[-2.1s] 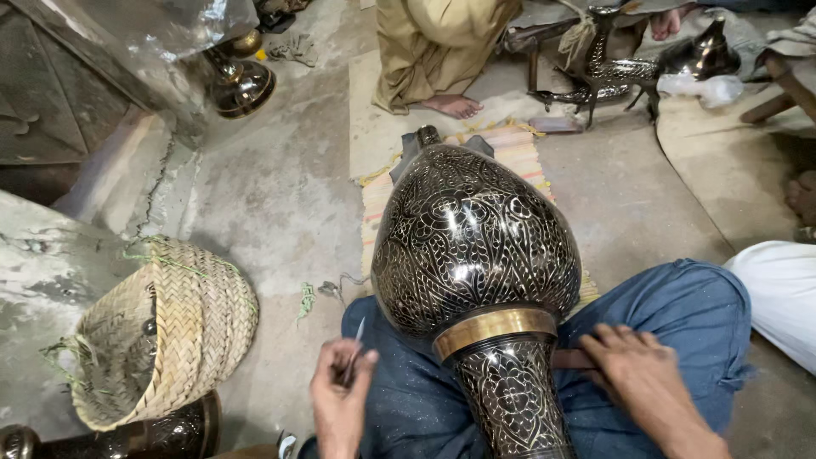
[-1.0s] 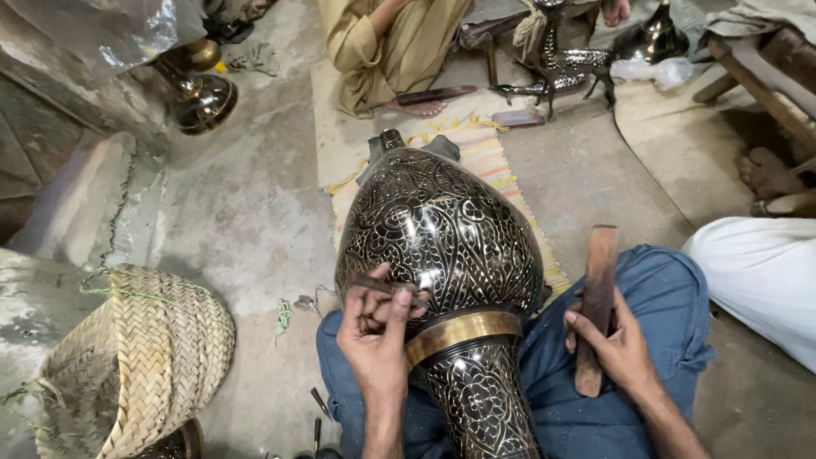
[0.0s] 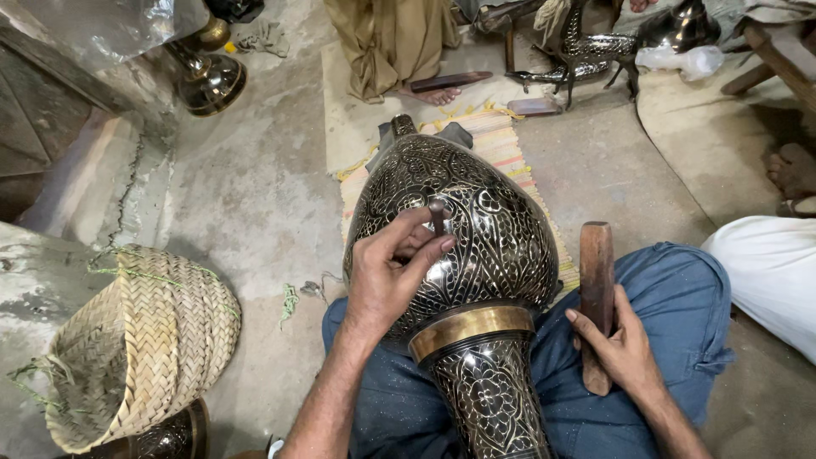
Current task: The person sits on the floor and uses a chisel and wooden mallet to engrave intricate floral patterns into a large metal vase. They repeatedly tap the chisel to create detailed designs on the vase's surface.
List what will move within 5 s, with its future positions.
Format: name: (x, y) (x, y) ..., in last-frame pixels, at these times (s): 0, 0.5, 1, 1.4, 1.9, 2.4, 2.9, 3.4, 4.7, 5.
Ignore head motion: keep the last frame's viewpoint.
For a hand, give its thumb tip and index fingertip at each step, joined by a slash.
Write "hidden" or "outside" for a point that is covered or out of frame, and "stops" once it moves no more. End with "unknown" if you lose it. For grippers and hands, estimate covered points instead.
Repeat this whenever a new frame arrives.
small metal chisel: (439, 223) (365, 231) (411, 270) (436, 276) (438, 294) (442, 286) (439, 290) (429, 265) stops
wooden mallet stick: (595, 306) (601, 279) (525, 228) (522, 234) (573, 269) (570, 250) (552, 250) (541, 253) (559, 231) (557, 224)
left hand: (447, 244)/(437, 210) (382, 243)/(368, 217) (423, 282)/(412, 259) (436, 297)/(432, 278) (438, 306)/(437, 281) (436, 297)/(438, 269) (439, 295)/(438, 273) (433, 281)/(425, 255) (432, 286)/(428, 262) (434, 286)/(431, 260)
right hand: (574, 315)/(587, 290) (579, 309)/(599, 285) (535, 246)/(519, 198) (532, 249)/(514, 204) (541, 264)/(525, 218) (555, 235)/(552, 211) (558, 251)/(553, 218) (551, 263)/(539, 226) (551, 229)/(543, 196) (532, 243)/(537, 208)

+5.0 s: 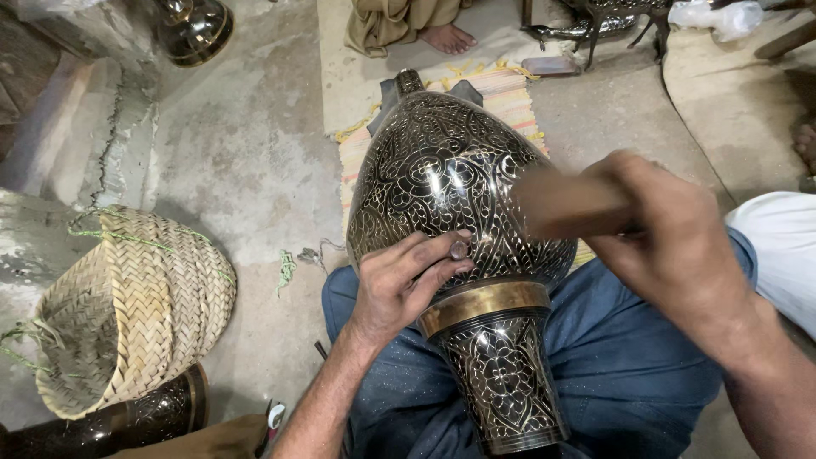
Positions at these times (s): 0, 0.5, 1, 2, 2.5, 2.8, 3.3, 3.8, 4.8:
wooden mallet stick: (609, 204) (606, 214) (590, 214) (581, 213) (590, 216) (585, 217) (576, 215) (571, 210) (586, 213)
left hand: (459, 268)/(457, 239) (454, 260)/(451, 234) (460, 263)/(457, 232) (458, 259)/(455, 234) (450, 255)/(450, 233) (451, 264)/(448, 233) (445, 261)/(441, 234) (432, 264)/(433, 243) (437, 259)/(439, 243)
right hand: (577, 225)/(587, 185) (595, 223)/(595, 189) (571, 218)/(581, 190) (576, 217)/(583, 190) (583, 221)/(585, 190) (573, 225)/(589, 184) (571, 224)/(568, 169) (577, 204)/(581, 170) (580, 213)/(585, 188)

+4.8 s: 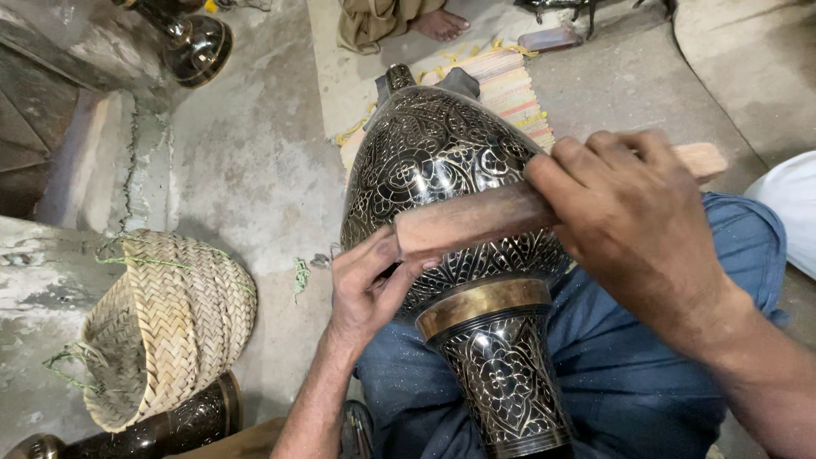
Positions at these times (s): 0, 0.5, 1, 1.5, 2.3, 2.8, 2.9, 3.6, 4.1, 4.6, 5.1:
small metal chisel: hidden hidden (428, 240) (428, 239) (427, 238) (385, 245) (393, 249) (393, 251) (392, 252) (387, 247) hidden
wooden mallet stick: (557, 200) (548, 208) (557, 200) (552, 210) (545, 204) (549, 151) (528, 139) (474, 181) (474, 180) (470, 184) (506, 184)
left hand: (420, 257)/(418, 241) (419, 255)/(417, 240) (426, 260)/(423, 232) (422, 256)/(417, 247) (424, 259)/(424, 232) (398, 254)/(389, 252) (400, 260)/(384, 240) (400, 261)/(385, 243) (398, 255)/(394, 249) (396, 257)/(385, 238) (399, 258)/(394, 246)
right hand: (554, 199)/(551, 175) (546, 203)/(546, 177) (526, 217)/(542, 181) (545, 208)/(545, 180) (530, 219)/(542, 173) (527, 161)/(504, 127) (503, 147)/(493, 116) (488, 202)/(481, 149) (491, 191)/(479, 142) (480, 206)/(483, 162) (492, 186)/(473, 156)

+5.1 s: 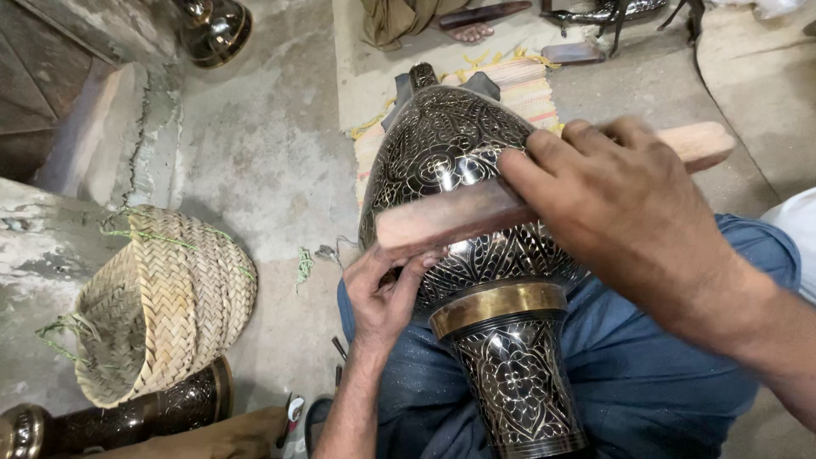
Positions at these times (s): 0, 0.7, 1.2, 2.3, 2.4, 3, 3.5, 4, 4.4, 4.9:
small metal chisel: hidden hidden (415, 263) hidden hidden hidden hidden hidden (421, 212) (429, 212)
wooden mallet stick: (552, 189) (548, 169) (490, 168) (559, 168) (520, 179) (558, 179) (515, 199) (535, 196) (550, 142) (528, 120)
left hand: (424, 255)/(421, 243) (430, 264)/(415, 251) (428, 268)/(405, 251) (425, 268)/(411, 254) (425, 266)/(413, 254) (426, 265)/(412, 251) (426, 268)/(416, 255) (429, 269)/(421, 264) (441, 223)/(415, 199) (446, 232)/(425, 209)
right hand: (536, 190)/(522, 158) (516, 176)/(498, 146) (495, 186)/(494, 151) (527, 178)/(493, 142) (504, 180)/(495, 151) (519, 184)/(504, 160) (508, 209)/(485, 157) (521, 203)/(503, 175) (537, 159)/(519, 126) (522, 149)/(495, 93)

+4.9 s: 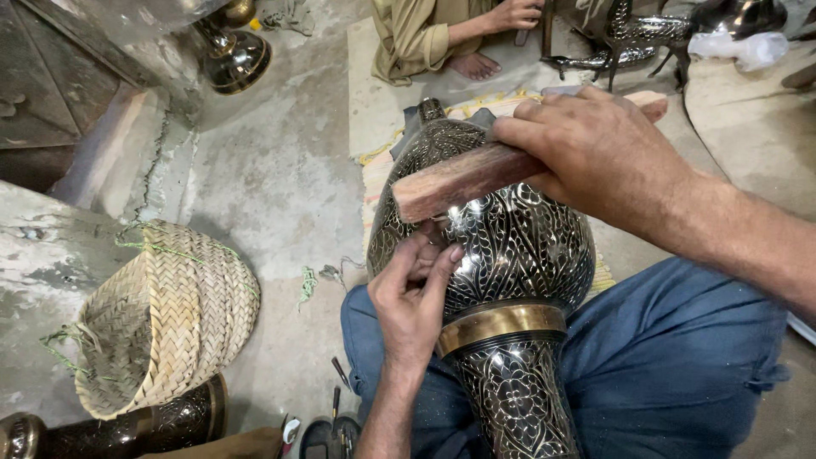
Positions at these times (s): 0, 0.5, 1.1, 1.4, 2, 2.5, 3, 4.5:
small metal chisel: (435, 233) (430, 244) (421, 255) (418, 254) (417, 251) (417, 249) (415, 256) (425, 255)
wooden mallet stick: (529, 154) (532, 148) (499, 168) (488, 141) (520, 147) (446, 161) (434, 163) (535, 154)
left hand: (450, 253)/(431, 231) (448, 248)/(431, 231) (439, 255)/(424, 251) (436, 258)/(417, 253) (437, 258)/(418, 247) (437, 256)/(414, 239) (435, 258)/(409, 242) (439, 257)/(427, 251)
right hand: (523, 180)/(500, 129) (517, 164)/(497, 126) (499, 189)/(481, 148) (469, 160)/(458, 133) (501, 172)/(469, 142) (480, 198)/(461, 143) (465, 199)/(454, 138) (517, 177)/(487, 149)

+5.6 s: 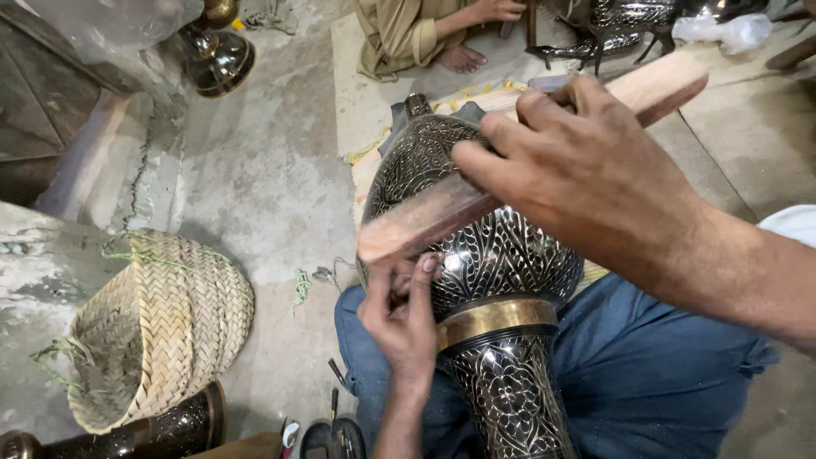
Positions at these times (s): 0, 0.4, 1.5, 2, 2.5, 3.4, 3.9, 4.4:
small metal chisel: (460, 249) (477, 247) hidden (496, 252) (500, 257) (506, 265) (509, 262) (513, 259)
wooden mallet stick: (533, 158) (548, 219) (565, 235) (581, 271) (580, 260) (662, 249) (677, 249) (661, 247)
left hand: (425, 262)/(417, 257) (474, 269)/(473, 245) (489, 273)/(490, 256) (489, 277)/(494, 243) (487, 284)/(489, 260) (486, 286)/(495, 257) (490, 283)/(501, 252) (491, 282)/(506, 249)
right hand: (506, 182)/(483, 143) (541, 248)/(544, 188) (565, 258)/(563, 200) (580, 296)/(590, 236) (593, 261)/(601, 228) (612, 252)/(639, 231) (614, 240)/(632, 234) (612, 233)/(642, 226)

